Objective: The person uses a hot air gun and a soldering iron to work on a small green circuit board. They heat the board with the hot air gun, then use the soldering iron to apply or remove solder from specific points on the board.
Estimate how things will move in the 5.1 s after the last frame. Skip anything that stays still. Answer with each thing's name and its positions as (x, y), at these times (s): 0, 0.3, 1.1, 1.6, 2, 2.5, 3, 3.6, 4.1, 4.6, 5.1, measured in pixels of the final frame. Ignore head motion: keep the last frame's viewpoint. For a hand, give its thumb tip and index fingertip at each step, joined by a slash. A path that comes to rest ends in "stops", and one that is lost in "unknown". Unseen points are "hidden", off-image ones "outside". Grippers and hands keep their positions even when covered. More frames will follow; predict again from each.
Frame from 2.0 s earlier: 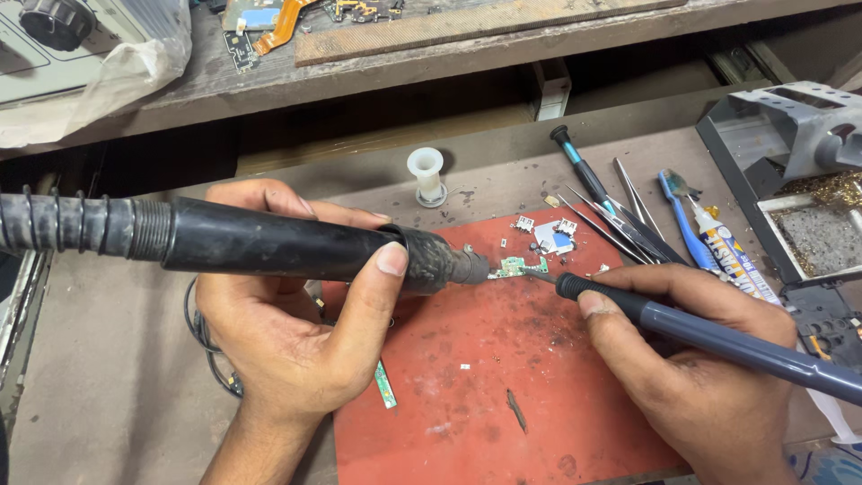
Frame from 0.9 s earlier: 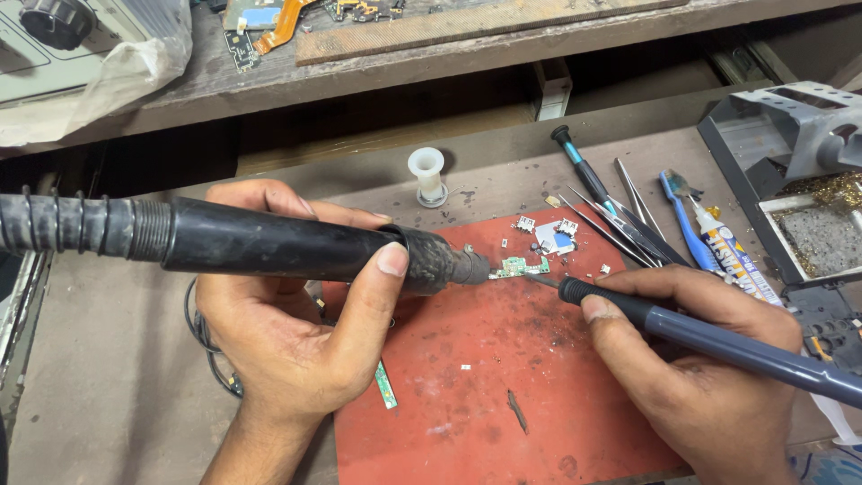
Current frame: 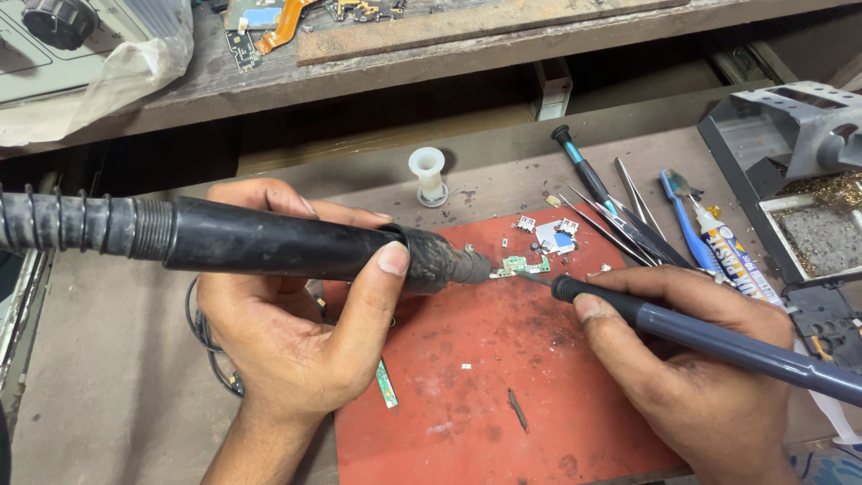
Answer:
gray-blue soldering iron: (690, 333) (689, 334) (693, 331) (689, 329) (690, 328) (691, 329) (691, 329) (690, 328) (692, 331) (691, 327) (686, 295)
right hand: (592, 305)/(600, 279) (590, 304)/(599, 282) (594, 301)/(603, 278) (590, 300)/(602, 278) (590, 299)/(601, 276) (592, 300)/(601, 278) (591, 299)/(600, 277) (591, 296)/(604, 272) (592, 300)/(600, 278) (592, 298)/(603, 275) (584, 272)/(595, 242)

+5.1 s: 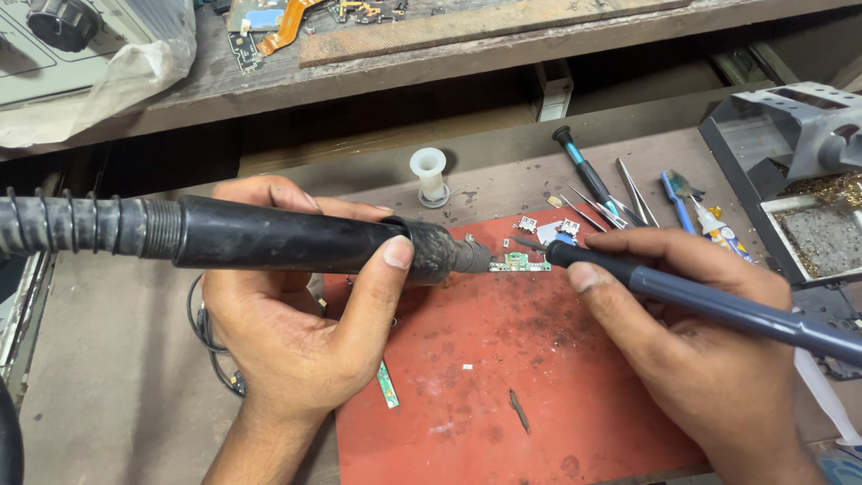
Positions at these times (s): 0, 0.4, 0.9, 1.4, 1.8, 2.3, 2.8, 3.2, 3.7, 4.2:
right hand: (585, 272)/(596, 243) (582, 282)/(588, 253) (575, 289)/(581, 267) (575, 291)/(578, 270) (574, 288)/(578, 270) (572, 288)/(575, 267) (574, 290)/(581, 272) (568, 290)/(573, 272) (575, 289)/(581, 267) (573, 291)/(577, 273)

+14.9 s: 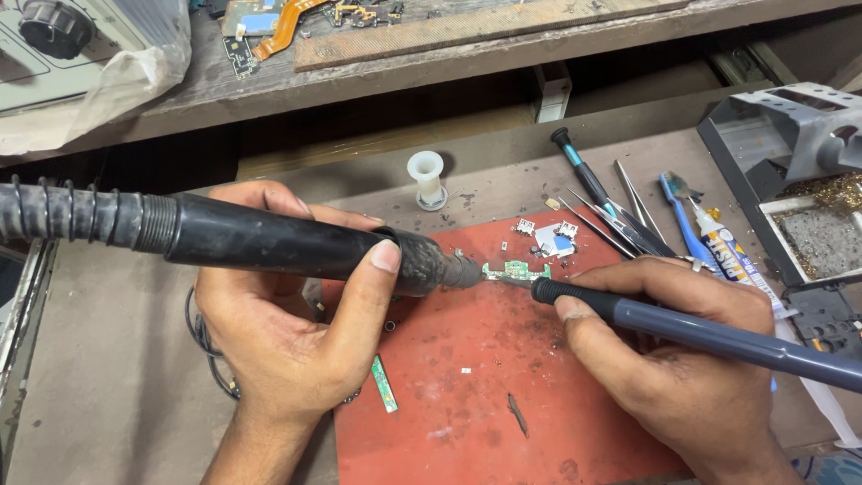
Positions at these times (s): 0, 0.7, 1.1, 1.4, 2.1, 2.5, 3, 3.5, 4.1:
gray-blue soldering iron: (679, 326) (678, 326) (681, 326) (677, 325) (676, 324) (681, 323) (680, 323) (688, 326) (716, 302)
right hand: (571, 305)/(578, 284) (573, 306)/(575, 283) (577, 303)/(582, 284) (569, 306)/(575, 286) (566, 301)/(568, 282) (577, 301)/(583, 284) (573, 306)/(580, 289) (583, 299)/(591, 288) (650, 274)/(654, 270)

